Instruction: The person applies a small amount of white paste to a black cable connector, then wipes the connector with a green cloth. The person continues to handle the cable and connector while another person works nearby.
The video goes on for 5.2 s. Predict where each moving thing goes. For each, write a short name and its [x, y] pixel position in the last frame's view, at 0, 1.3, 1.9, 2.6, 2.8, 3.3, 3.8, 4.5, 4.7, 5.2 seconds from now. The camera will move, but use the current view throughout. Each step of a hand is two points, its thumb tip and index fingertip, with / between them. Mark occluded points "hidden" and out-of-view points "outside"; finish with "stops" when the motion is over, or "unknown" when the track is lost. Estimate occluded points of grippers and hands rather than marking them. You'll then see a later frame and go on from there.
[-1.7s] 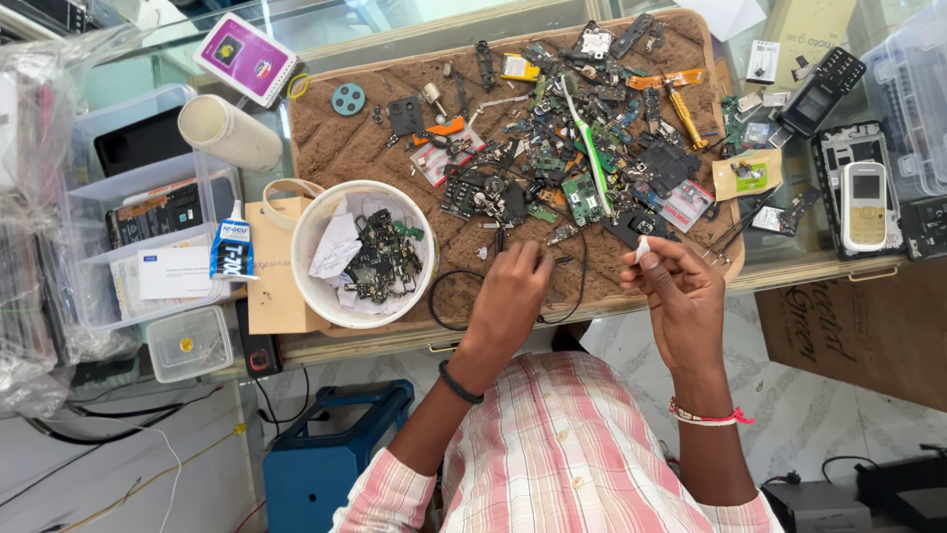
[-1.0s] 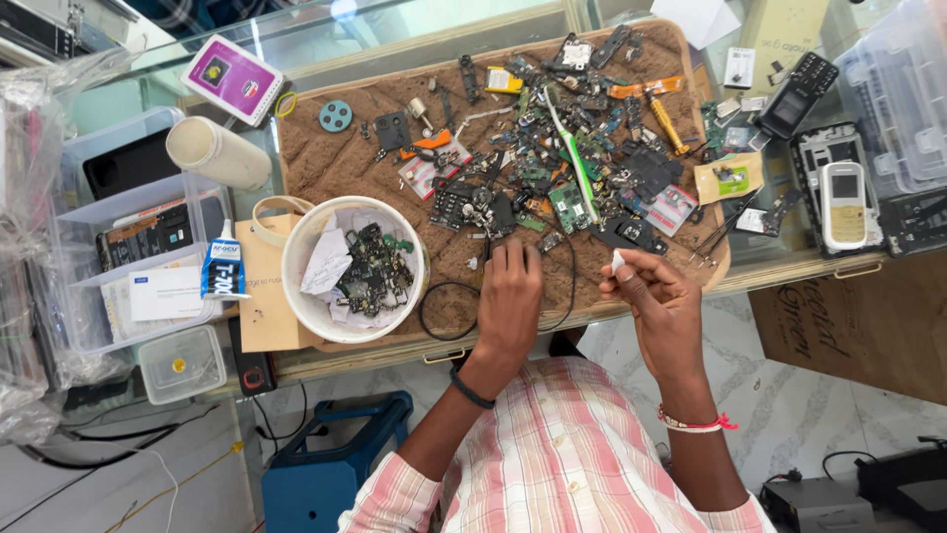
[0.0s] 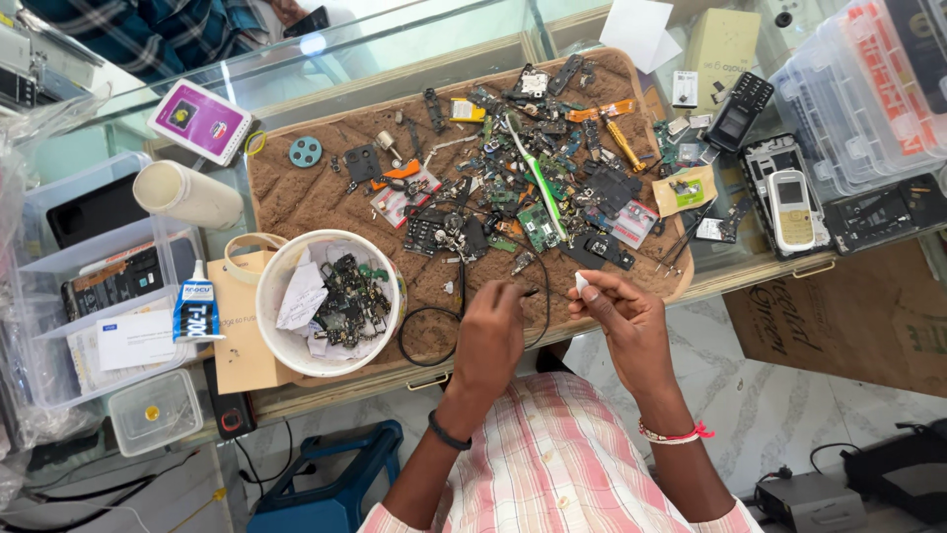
small white glue applicator cap: [582, 281] [522, 308] [552, 317] [538, 339] stops
black cable with connector housing: [521, 295] [509, 319] [516, 347] [524, 365] [524, 366] [525, 368] [525, 369] [524, 360] [522, 359] [519, 351]
left hand: [518, 305]/[520, 291] [520, 335]/[523, 313] [513, 342]/[532, 323] [528, 364]/[546, 340] [528, 363]/[548, 339] [528, 364]/[551, 340] [525, 367]/[552, 340] [526, 358]/[554, 329] stops
right hand: [590, 292]/[581, 275] [531, 319]/[522, 302] [565, 329]/[560, 305] [568, 339]/[547, 323] [572, 343]/[546, 325] [575, 343]/[551, 330] [567, 348]/[548, 334] stops

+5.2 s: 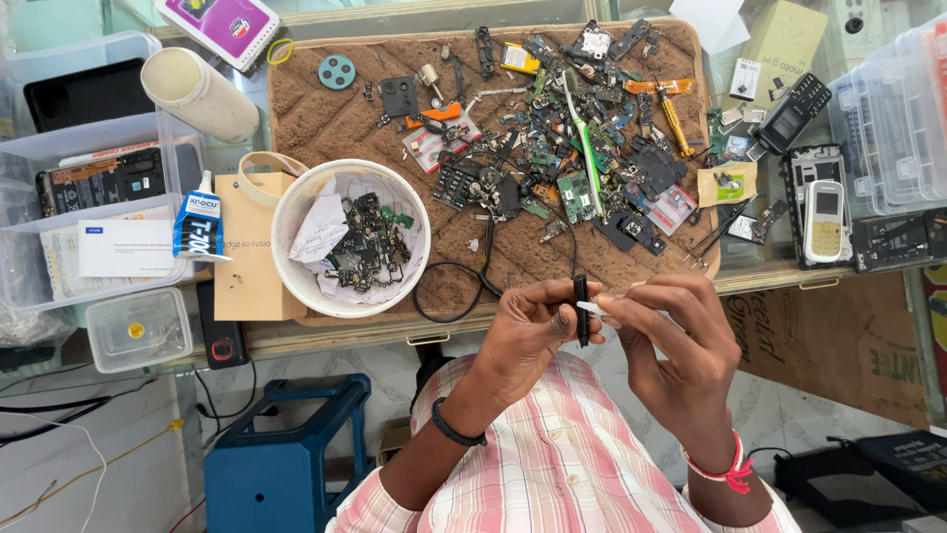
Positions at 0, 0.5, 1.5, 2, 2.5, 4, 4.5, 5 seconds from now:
small white glue applicator cap: [589, 306] [589, 306] [591, 310] [589, 316] [589, 319] [594, 330] [596, 334] [597, 338]
right hand: [617, 314]/[608, 294] [617, 317]/[607, 292] [621, 320]/[612, 299] [619, 325]/[609, 306] [619, 329]/[606, 308] [626, 339]/[612, 318] [625, 344]/[612, 324] [624, 349]/[613, 328]

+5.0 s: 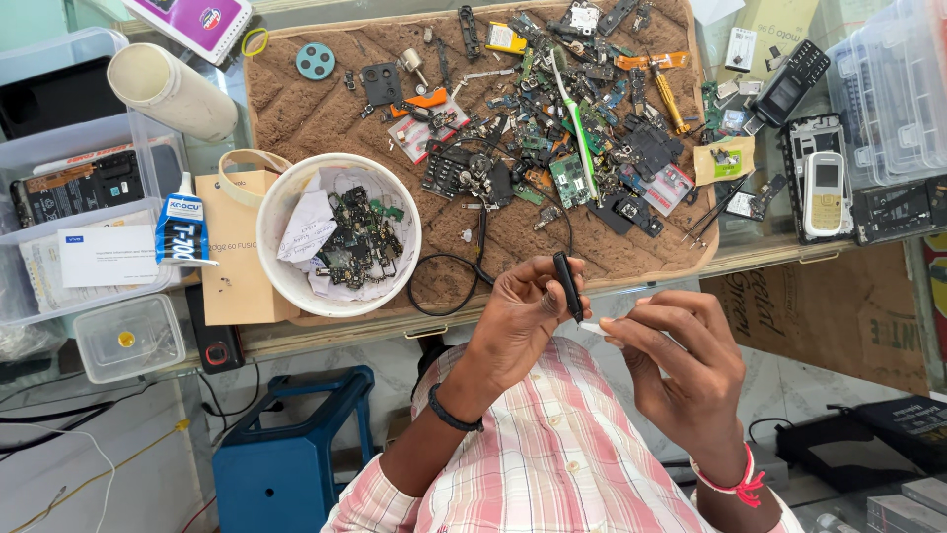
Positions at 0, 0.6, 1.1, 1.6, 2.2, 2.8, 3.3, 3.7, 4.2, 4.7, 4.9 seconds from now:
small white glue applicator cap: [592, 326] [594, 324] [597, 321] [597, 320] [595, 321] [595, 313] stops
right hand: [620, 335]/[608, 315] [620, 332]/[609, 314] [623, 328]/[614, 309] [624, 327]/[613, 309] [622, 329]/[611, 311] [627, 322]/[613, 302] stops

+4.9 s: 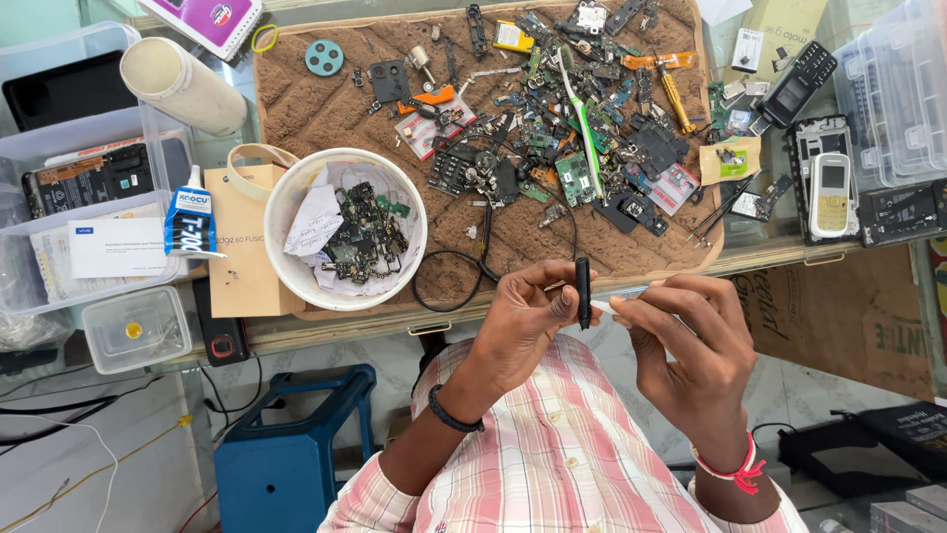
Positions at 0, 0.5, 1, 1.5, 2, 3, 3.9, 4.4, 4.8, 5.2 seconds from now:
small white glue applicator cap: [601, 305] [600, 305] [600, 300] [676, 217] [659, 212] [664, 216] [555, 255] [504, 246] [506, 247] [517, 231]
black cable with connector housing: [583, 292] [584, 292] [586, 287] [597, 255] [597, 255] [597, 255] [597, 255] [485, 261] [488, 242] [490, 242]
left hand: [570, 297]/[585, 277] [572, 295]/[587, 278] [572, 286]/[588, 274] [570, 173]/[583, 162] [562, 195]/[557, 155] [588, 212]/[565, 195] [487, 295]/[476, 287] [497, 282]/[484, 268] [498, 264]/[482, 251] [500, 261]/[478, 243]
right hand: [633, 315]/[620, 295] [632, 316]/[620, 295] [630, 310]/[617, 291] [690, 227]/[695, 207] [672, 218]/[664, 205] [670, 223]/[663, 213] [565, 261]/[557, 250] [512, 247]/[510, 239] [518, 245]/[510, 238] [526, 235]/[523, 225]

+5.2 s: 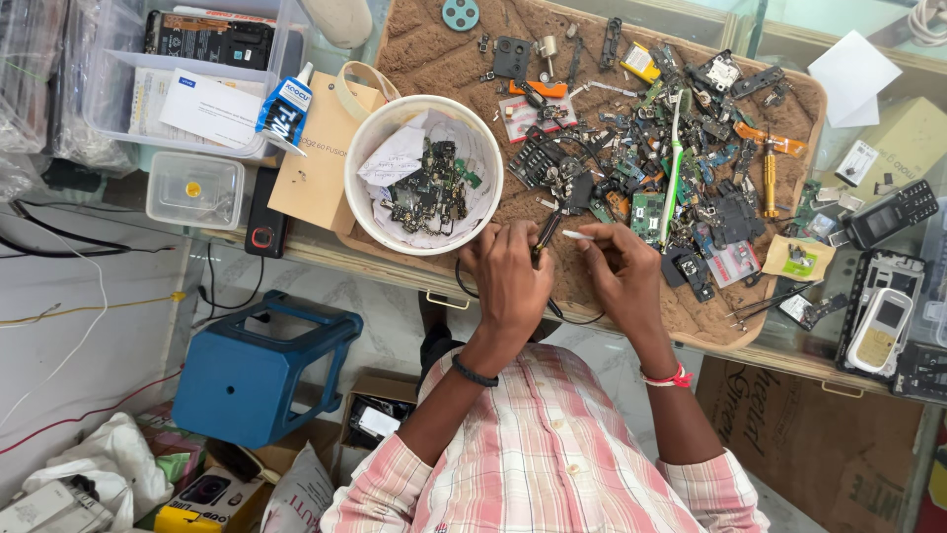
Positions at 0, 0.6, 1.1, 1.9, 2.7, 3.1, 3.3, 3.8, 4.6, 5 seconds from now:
small white glue applicator cap: [576, 234] [560, 238] [560, 236] [562, 227] [568, 216] [568, 219] [563, 228] [566, 231] [570, 238] [574, 237]
right hand: [583, 241]/[584, 231] [572, 244]/[568, 229] [572, 242]/[568, 230] [576, 234]/[573, 221] [580, 222]/[580, 212] [581, 224]/[580, 213] [579, 234]/[578, 224] [576, 236]/[577, 227] [576, 242]/[576, 235] [582, 243]/[583, 235]

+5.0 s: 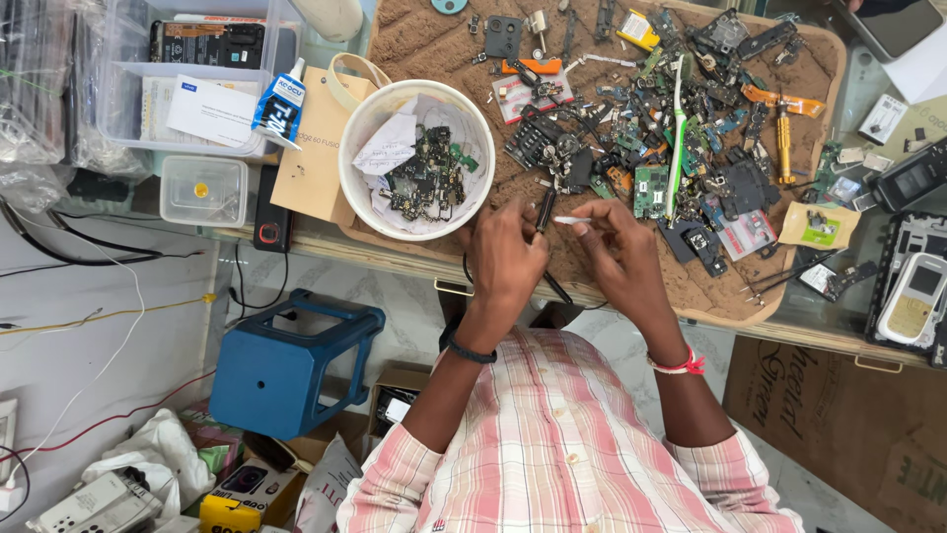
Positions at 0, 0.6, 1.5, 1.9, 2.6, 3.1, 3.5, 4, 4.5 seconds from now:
small white glue applicator cap: [568, 219] [579, 226] [573, 219] [575, 208] [547, 205] [541, 207] stops
left hand: [540, 236]/[531, 219] [519, 238]/[523, 226] [539, 269]/[537, 233] [551, 279]/[550, 242] [565, 290]/[556, 268] [565, 292]/[556, 272] stops
right hand: [576, 225]/[577, 216] [585, 231]/[584, 225] [580, 226]/[582, 216] [583, 213]/[582, 203] [572, 210]/[553, 196] [563, 211]/[546, 200] stops

